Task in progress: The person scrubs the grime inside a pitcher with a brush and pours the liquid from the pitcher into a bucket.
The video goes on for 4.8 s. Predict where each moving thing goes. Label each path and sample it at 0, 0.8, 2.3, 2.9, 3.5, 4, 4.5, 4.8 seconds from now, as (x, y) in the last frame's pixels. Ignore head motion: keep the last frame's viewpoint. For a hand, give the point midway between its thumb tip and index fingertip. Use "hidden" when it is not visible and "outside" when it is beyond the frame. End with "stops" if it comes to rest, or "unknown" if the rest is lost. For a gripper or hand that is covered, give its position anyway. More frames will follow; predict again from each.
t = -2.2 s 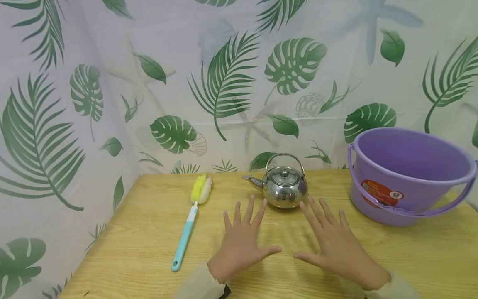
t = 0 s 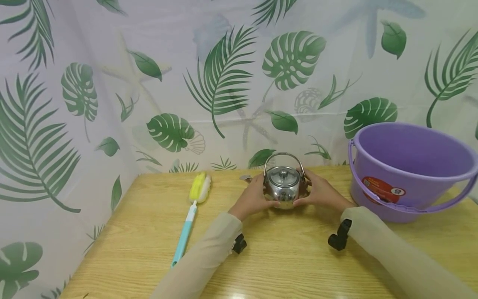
stainless steel teapot: (284, 189) (279, 209) (276, 217) stops
round steel teapot lid: (283, 176) (278, 194) (272, 200) (271, 200) (272, 198) (273, 198) (280, 194) (292, 191)
left hand: (278, 184) (273, 202) (271, 192) (269, 193) (266, 205) (266, 204) (263, 198) (261, 194)
right hand: (297, 183) (292, 200) (274, 193) (273, 194) (273, 192) (274, 192) (283, 188) (293, 186)

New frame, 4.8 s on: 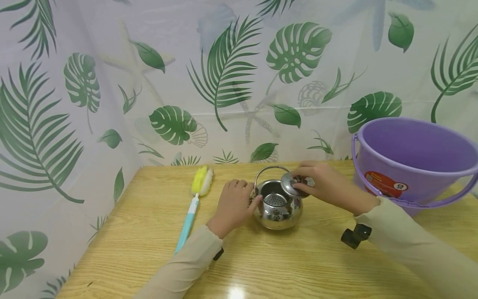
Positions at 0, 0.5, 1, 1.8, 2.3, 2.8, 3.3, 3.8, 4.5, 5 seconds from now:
round steel teapot lid: (295, 185) (319, 190) (322, 192) (313, 188) stops
right hand: (295, 180) (316, 184) (319, 186) (310, 182) (310, 184) (312, 180) (301, 180) (284, 203) (282, 211) (282, 207)

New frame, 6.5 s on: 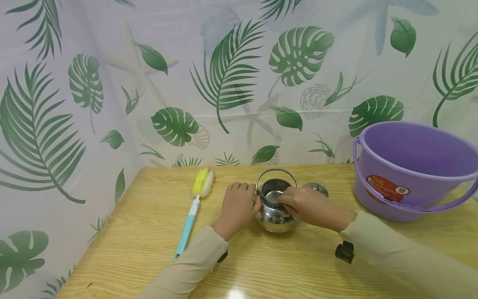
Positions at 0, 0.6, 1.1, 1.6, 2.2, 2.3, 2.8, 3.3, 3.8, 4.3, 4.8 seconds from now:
perforated steel strainer cup: (276, 194) (278, 187) (292, 178) (321, 178) (333, 197) (333, 200) (332, 204) (332, 205) (332, 206) (346, 203) (346, 203)
right hand: (286, 200) (288, 195) (300, 186) (326, 185) (337, 203) (337, 206) (336, 209) (335, 211) (335, 210) (322, 194) (300, 190)

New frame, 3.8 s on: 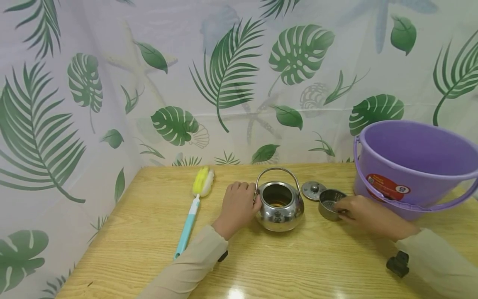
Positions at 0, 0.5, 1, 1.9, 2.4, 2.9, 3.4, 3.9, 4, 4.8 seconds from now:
perforated steel strainer cup: (332, 204) (348, 200) stops
left hand: (262, 189) (262, 189) (261, 189) (262, 190) (262, 189) (259, 189) (218, 193) (205, 210) (204, 213) (200, 215)
right hand: (335, 209) (322, 193) (300, 189) (302, 191) (302, 189) stops

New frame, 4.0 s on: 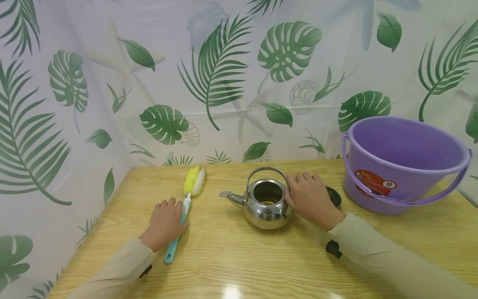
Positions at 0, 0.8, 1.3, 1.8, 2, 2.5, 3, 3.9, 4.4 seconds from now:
sponge brush with turquoise handle: (184, 210) (182, 209) (183, 208) (178, 207) (175, 205) (167, 198) (163, 191) (160, 185) (160, 183)
left hand: (195, 212) (191, 215) (193, 212) (187, 209) (184, 208) (177, 200) (178, 191) (177, 185) (176, 183)

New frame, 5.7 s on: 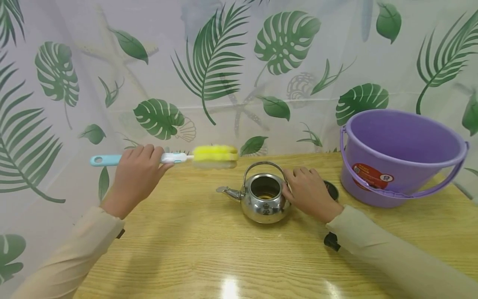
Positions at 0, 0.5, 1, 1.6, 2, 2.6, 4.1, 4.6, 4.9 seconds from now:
sponge brush with turquoise handle: (164, 158) (189, 158) (211, 153) (223, 153) (228, 154) (241, 156) (243, 168) stops
left hand: (178, 160) (200, 158) (220, 153) (229, 153) (237, 154) (249, 157) (250, 169) stops

